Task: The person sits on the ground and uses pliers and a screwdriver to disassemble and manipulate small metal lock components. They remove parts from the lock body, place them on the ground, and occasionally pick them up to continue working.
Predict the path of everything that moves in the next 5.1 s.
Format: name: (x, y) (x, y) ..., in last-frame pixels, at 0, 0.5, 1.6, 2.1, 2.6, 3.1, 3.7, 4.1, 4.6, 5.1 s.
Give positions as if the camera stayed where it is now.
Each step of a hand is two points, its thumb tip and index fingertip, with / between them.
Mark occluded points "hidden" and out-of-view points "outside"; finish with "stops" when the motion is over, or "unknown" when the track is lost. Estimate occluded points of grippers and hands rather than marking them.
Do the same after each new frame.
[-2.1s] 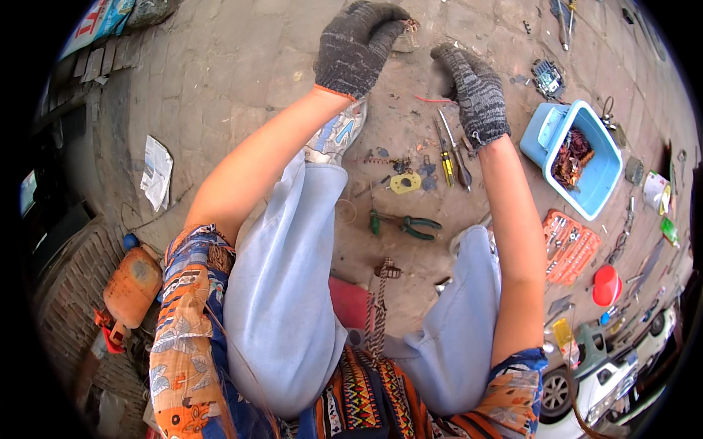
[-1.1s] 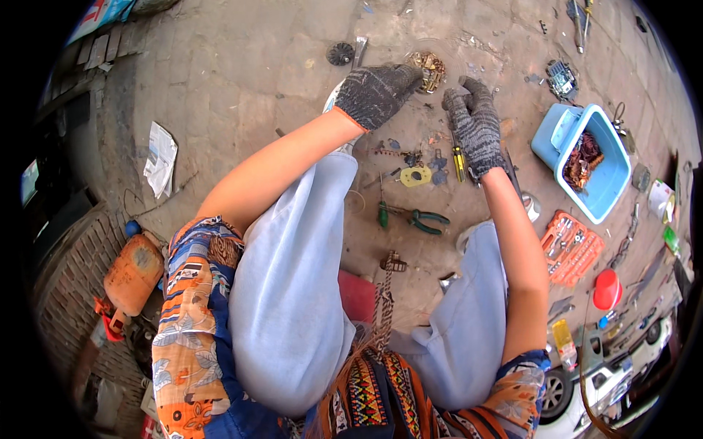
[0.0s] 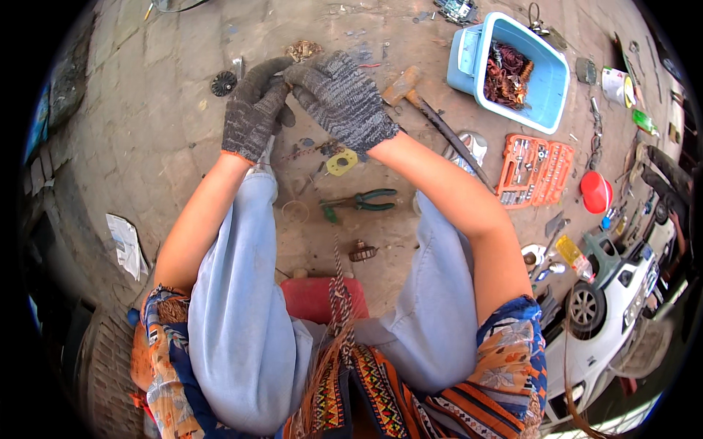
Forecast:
clear plastic container of brass parts: (304, 53) (304, 53) (304, 53) (293, 59) hidden hidden hidden hidden hidden (270, 40)
coiled wire with black component: (315, 149) (315, 149) (315, 149) (315, 149) (315, 149) (317, 148) (331, 129) (322, 110) (320, 141) hidden
small tangle of copper wire: hidden hidden hidden hidden hidden hidden (352, 133) (353, 108) (409, 99) (475, 96)
left hand: (286, 86)/(289, 65) (294, 113)/(296, 86) (293, 117)/(296, 98) (277, 78)/(270, 68) (241, 60)/(232, 44) (307, 162)/(308, 136) (297, 145)/(305, 137) (267, 128)/(272, 116) (263, 166)/(271, 161) (206, 156)/(211, 149)
right hand: (304, 94)/(292, 75) (327, 111)/(322, 94) unknown

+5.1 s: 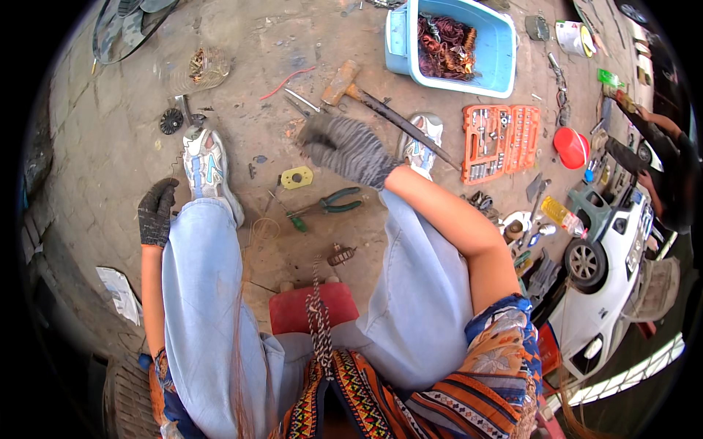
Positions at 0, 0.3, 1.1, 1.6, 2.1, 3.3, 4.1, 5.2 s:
small tangle of copper wire: (415, 77) (458, 69) (283, 175) (278, 171) (300, 184) (301, 181) (300, 161) (280, 140)
blue plastic bin of copper scrap: (453, 46) (453, 46) (453, 46) (456, 46) (428, 70) stops
left hand: (170, 191)/(174, 184) (173, 188)/(176, 179) (295, 187)/(297, 143) (291, 180)/(296, 164) (307, 199)/(311, 171) (303, 194)/(306, 166) (316, 174)/(318, 151) (299, 145)/(308, 141)
right hand: (313, 148)/(311, 136) (466, 73)/(471, 63) (305, 181)/(293, 165) (401, 77)/(412, 73) (409, 57)/(407, 45) (388, 46)/(400, 40) (451, 78)/(447, 68) (440, 80)/(451, 68)

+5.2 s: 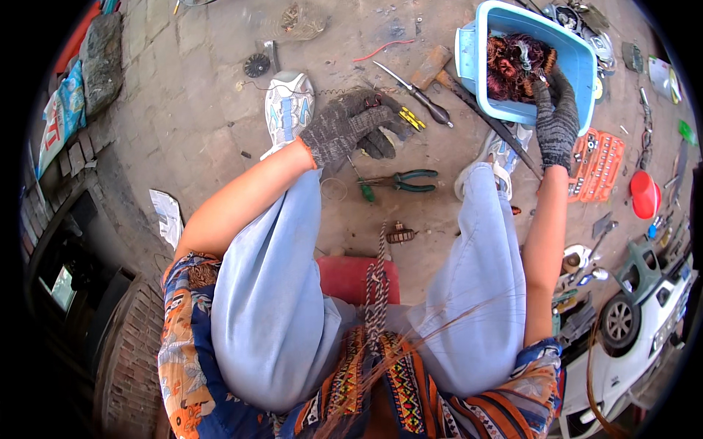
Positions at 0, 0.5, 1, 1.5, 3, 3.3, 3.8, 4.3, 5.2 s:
coiled wire with black component: (345, 83) (345, 83) (345, 83) (345, 83) (346, 78) (346, 78) (344, 78) (302, 84) (302, 84)
small tangle of copper wire: (371, 102) (321, 129) (333, 137) hidden (330, 132) stops
blue plastic bin of copper scrap: (527, 68) (531, 68) (547, 54) stops
yellow oval plate with holes: (381, 146) (381, 146) (381, 146) (381, 146) (385, 144) (389, 134) (400, 120) (407, 101) (335, 87)
left hand: (390, 110)/(399, 110) (328, 137)/(336, 125) (336, 143)/(349, 123) (333, 142)/(342, 125) (331, 92)/(332, 79) (331, 91)/(332, 79) (334, 91)/(335, 79) (382, 114)/(389, 81) (315, 96)/(311, 96)
right hand: (538, 82)/(549, 74) (495, 113)/(500, 92) (508, 53)/(523, 41) (419, 124)/(418, 98) (393, 148)/(384, 136) (396, 134)/(392, 122) (395, 118)/(396, 110) (402, 117)/(403, 92) (420, 118)/(422, 90)

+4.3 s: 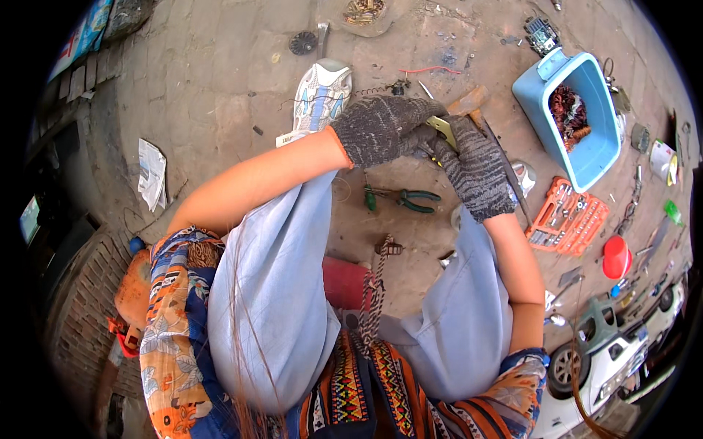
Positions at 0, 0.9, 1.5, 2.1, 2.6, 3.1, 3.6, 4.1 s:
coiled wire with black component: (386, 88) (386, 88) (386, 88) (432, 77) (444, 64) (437, 60) (426, 63) (399, 40)
yellow oval plate with holes: (443, 128) (375, 94) (307, 48) (250, 19) (250, 19) (250, 19) hidden hidden
rusty hammer with dark handle: (497, 145) (497, 145) (490, 141) (500, 140) (495, 129) (511, 97) (475, 107) (474, 87)
left hand: (418, 134)/(434, 106) (362, 98)/(352, 95) (336, 93)/(339, 72) (390, 84)/(395, 75) (402, 75)/(404, 71) (411, 76)/(411, 74) (402, 73)/(399, 68) (375, 63)/(372, 62)
right hand: (436, 143)/(441, 119) (445, 146)/(452, 120) (482, 151)/(497, 140) (493, 161)/(506, 159) (493, 149)/(494, 162) (504, 129)/(498, 138) (473, 129)/(474, 138) (482, 88)/(470, 106)

